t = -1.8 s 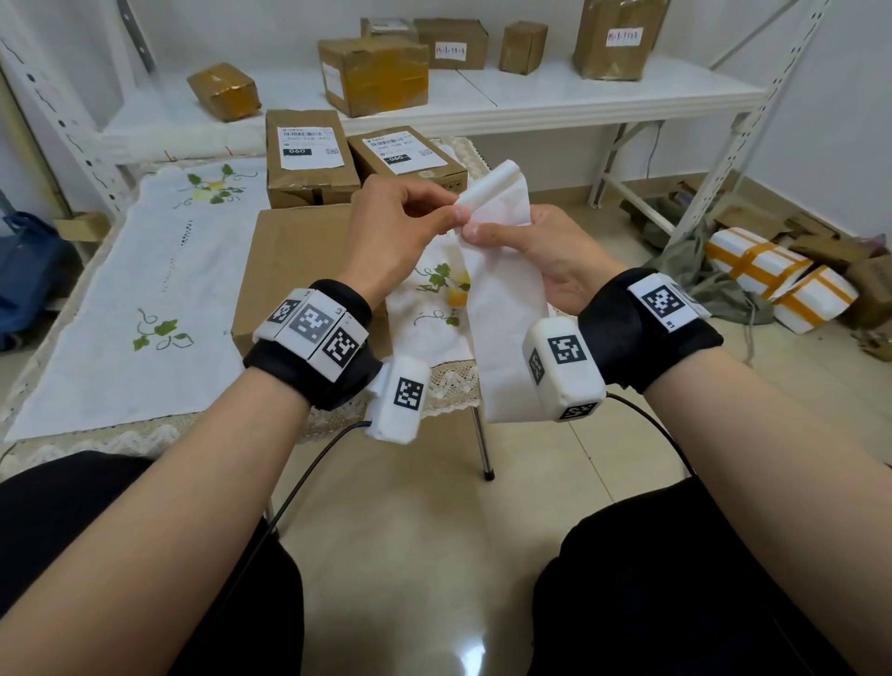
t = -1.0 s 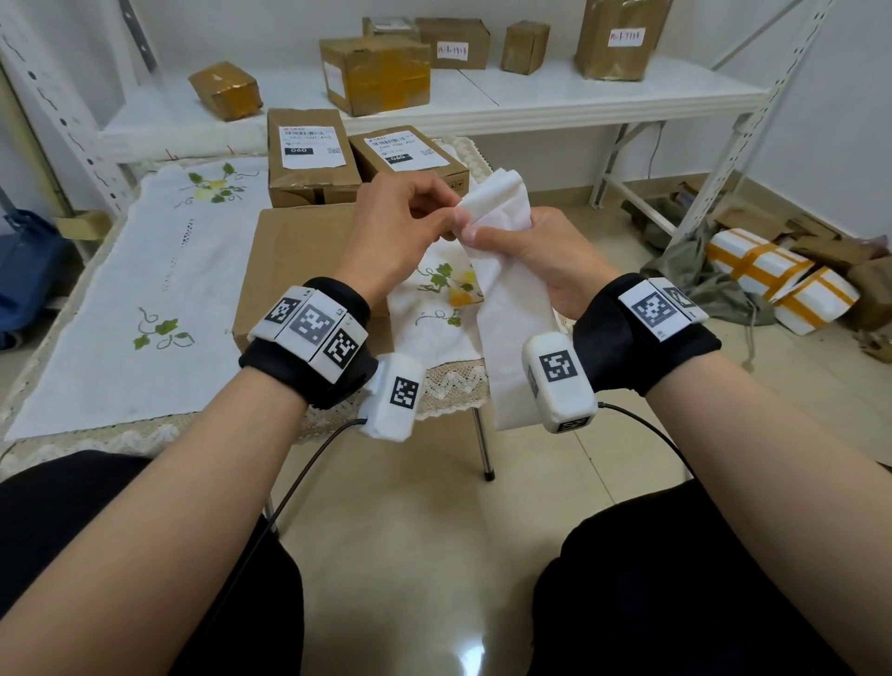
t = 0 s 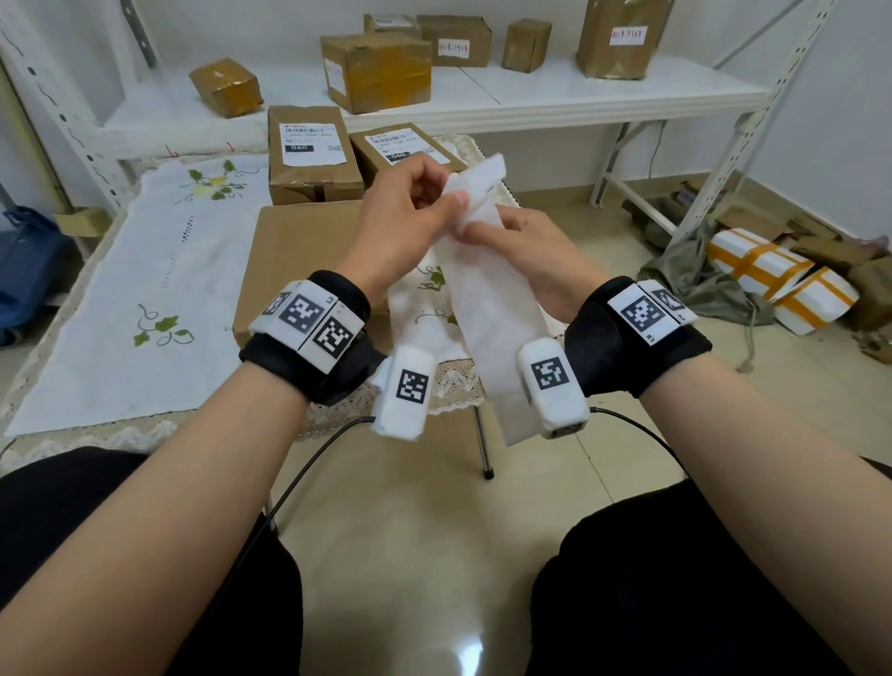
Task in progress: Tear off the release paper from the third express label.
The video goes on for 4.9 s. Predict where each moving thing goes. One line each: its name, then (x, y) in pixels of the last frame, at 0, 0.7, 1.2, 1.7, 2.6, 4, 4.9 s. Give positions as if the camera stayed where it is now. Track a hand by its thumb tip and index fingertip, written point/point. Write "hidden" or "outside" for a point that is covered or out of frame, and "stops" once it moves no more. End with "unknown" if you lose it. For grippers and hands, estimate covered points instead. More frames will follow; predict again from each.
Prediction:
white printed express label: (474, 188) (451, 205) (460, 202) (452, 209) (457, 211) (438, 212) (433, 214)
long white release paper strip: (493, 300) (496, 298) (500, 303) (492, 312) (505, 311) (516, 301) (503, 299)
left hand: (467, 193)/(458, 194) (440, 181)/(429, 193) (466, 176)/(453, 207) (462, 188)/(441, 209) (463, 194)/(441, 212) (435, 180)/(426, 191) (422, 174)/(413, 186)
right hand: (455, 234)/(453, 238) (465, 226)/(465, 228) (453, 247)/(455, 247) (449, 265)/(449, 254) (456, 268)/(455, 252) (459, 220)/(464, 237) (472, 207)/(473, 227)

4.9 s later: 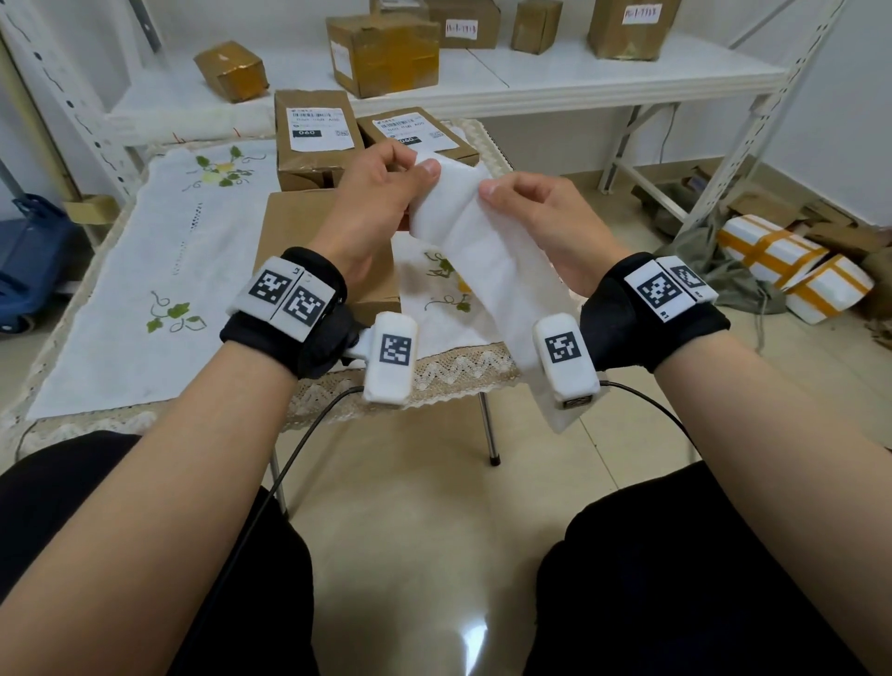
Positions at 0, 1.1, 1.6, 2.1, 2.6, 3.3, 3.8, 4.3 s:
white printed express label: (443, 199) (451, 188) (446, 197) (454, 203) (461, 207) (460, 203) (432, 199) (436, 196)
long white release paper strip: (513, 286) (518, 286) (515, 291) (525, 298) (518, 298) (522, 300) (507, 292) (521, 266)
left hand: (433, 158)/(423, 171) (437, 145)/(421, 166) (448, 158)/(418, 179) (458, 166)/(432, 179) (470, 176)/(442, 185) (465, 173)/(438, 180) (426, 152)/(421, 168) (417, 153)/(415, 178)
right hand: (482, 192)/(483, 213) (460, 232)/(461, 220) (461, 258)/(465, 247) (473, 267)/(483, 255) (459, 261)/(465, 247) (463, 266)/(475, 250) (454, 242)/(464, 248) (486, 189)/(481, 218)

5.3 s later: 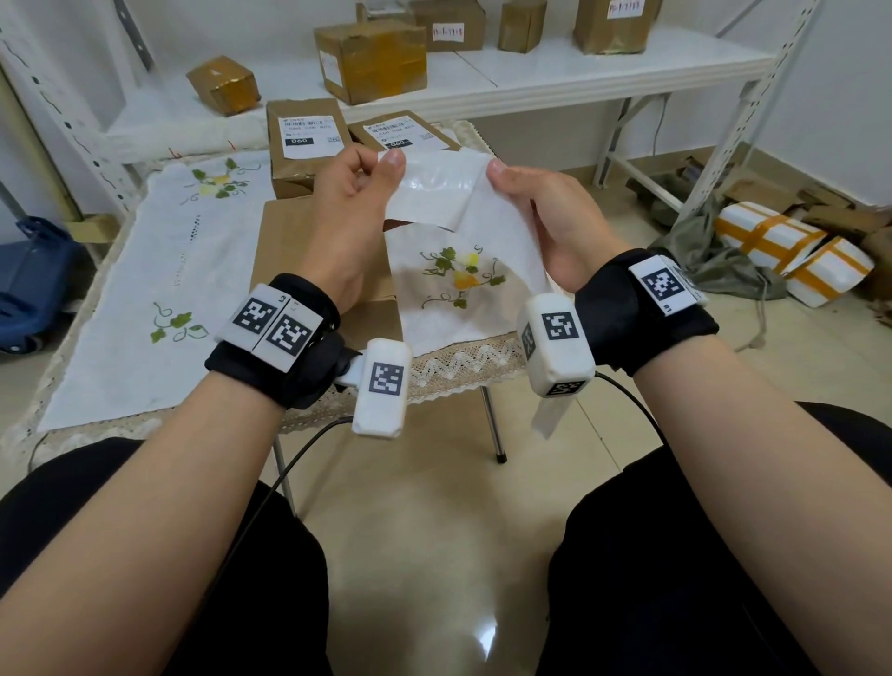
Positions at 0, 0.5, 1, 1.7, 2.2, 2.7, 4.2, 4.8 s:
white printed express label: (433, 188) (431, 189) (427, 183) (398, 177) (372, 170) (359, 167) (296, 141) (337, 143)
long white release paper strip: (519, 251) (509, 245) (507, 241) (500, 268) (505, 261) (515, 255) (478, 196) (478, 196)
left hand: (399, 153)/(398, 179) (385, 160)/(391, 179) (375, 163)/(380, 182) (354, 128)/(351, 155) (326, 120)/(327, 140) (311, 115)/(306, 134) (254, 102)/(275, 118) (322, 107)/(317, 120)
right hand: (485, 173)/(476, 191) (488, 182)/(486, 194) (494, 184)/(493, 196) (455, 247)/(459, 242) (460, 245)/(473, 245) (462, 238)/(481, 238) (501, 156)/(511, 159) (373, 110)/(373, 153)

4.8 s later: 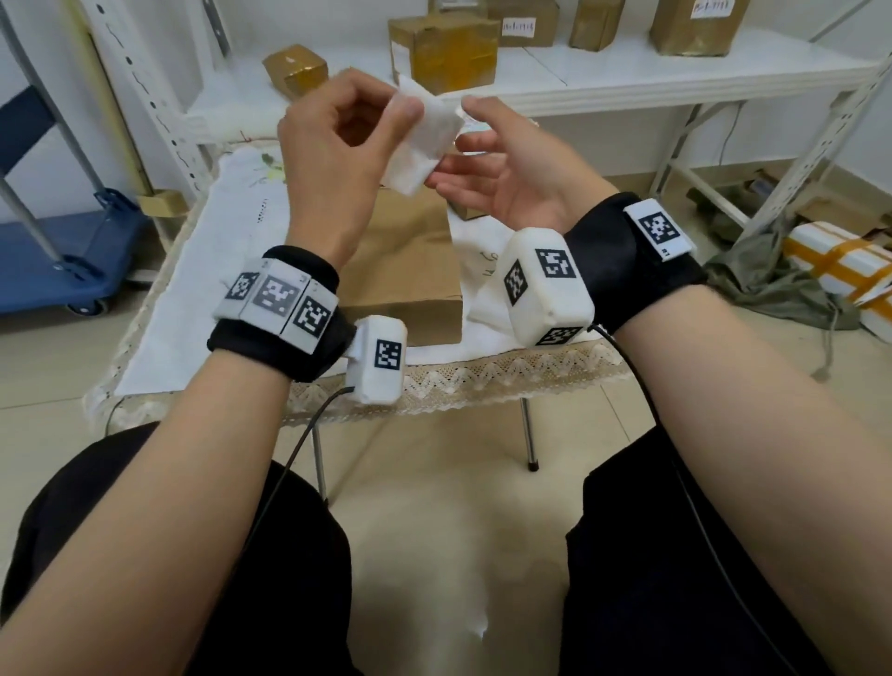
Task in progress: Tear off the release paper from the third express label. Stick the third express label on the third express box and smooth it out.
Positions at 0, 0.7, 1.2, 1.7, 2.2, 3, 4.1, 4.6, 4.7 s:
white printed express label: (422, 137) (407, 183) (384, 151) (378, 144) (326, 145) (375, 181) (382, 194) (387, 199) (386, 203)
left hand: (414, 100)/(405, 113) (439, 220)/(402, 159) (372, 185)/(324, 151) (328, 163)/(333, 138) (336, 125)/(342, 134) (356, 178)/(347, 133) (368, 186)/(364, 161) (371, 216)/(371, 179) (373, 227)/(373, 187)
right hand: (460, 105)/(453, 149) (425, 138)/(423, 145) (450, 157)/(420, 121) (439, 171)/(407, 99) (419, 107)/(403, 150) (408, 181)/(393, 173) (415, 207)/(381, 177) (416, 215)/(393, 174) (408, 200)/(389, 185)

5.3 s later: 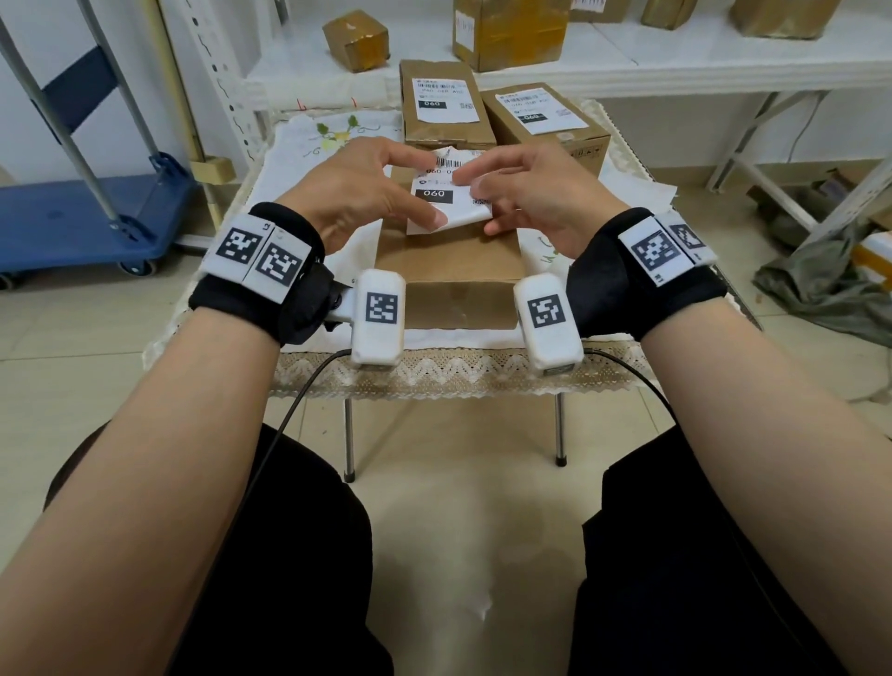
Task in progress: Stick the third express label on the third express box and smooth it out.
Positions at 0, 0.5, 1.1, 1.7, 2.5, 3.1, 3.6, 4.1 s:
left hand: (444, 219)/(441, 156) (447, 206)/(443, 152) (446, 217)/(438, 168) (445, 222)/(435, 174) (450, 232)/(440, 186) (438, 208)/(434, 177) (436, 196)/(429, 165) (443, 240)/(426, 177)
right hand: (478, 190)/(460, 185) (465, 200)/(454, 188) (464, 210)/(452, 203) (460, 203)/(448, 207) (467, 203)/(449, 207) (469, 197)/(465, 175) (467, 199)/(470, 169) (462, 238)/(469, 185)

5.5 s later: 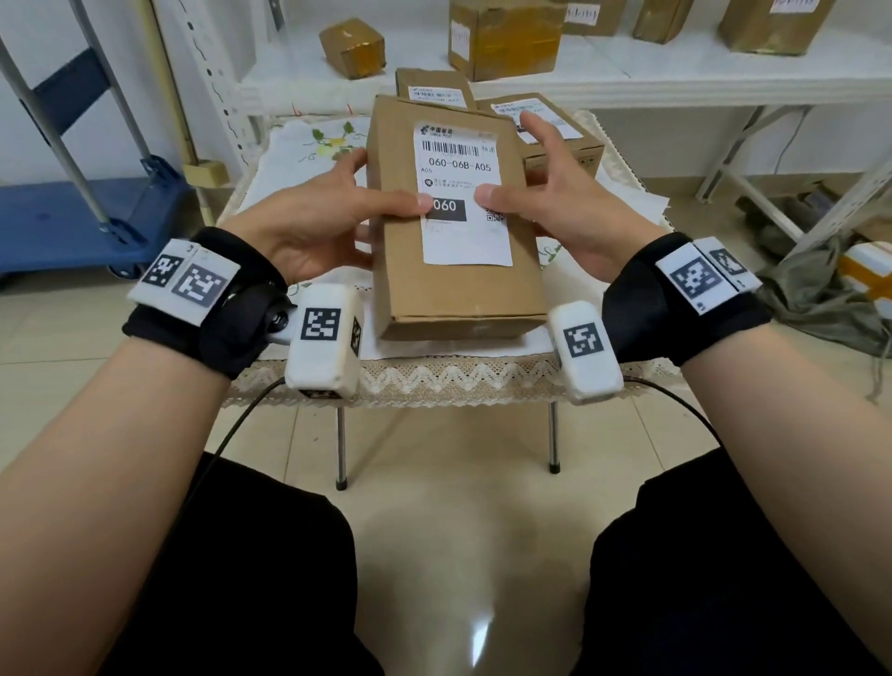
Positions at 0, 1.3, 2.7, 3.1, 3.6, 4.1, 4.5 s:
white printed express label: (461, 192) (526, 243) (530, 293) (543, 289) (517, 246) (535, 260) (516, 264)
flat brown cardboard express box: (453, 217) (507, 250) (508, 294) (515, 291) (504, 252) (512, 263) (504, 263)
left hand: (431, 212)/(393, 159) (516, 213)/(485, 170) (520, 252)/(499, 224) (531, 253)/(509, 220) (513, 207)/(480, 193) (519, 222)/(487, 188) (519, 221)/(486, 193)
right hand: (477, 197)/(523, 119) (508, 178)/(554, 83) (490, 203)/(522, 105) (505, 159)/(543, 68) (493, 195)/(542, 97) (517, 174)/(571, 88) (494, 208)/(545, 110)

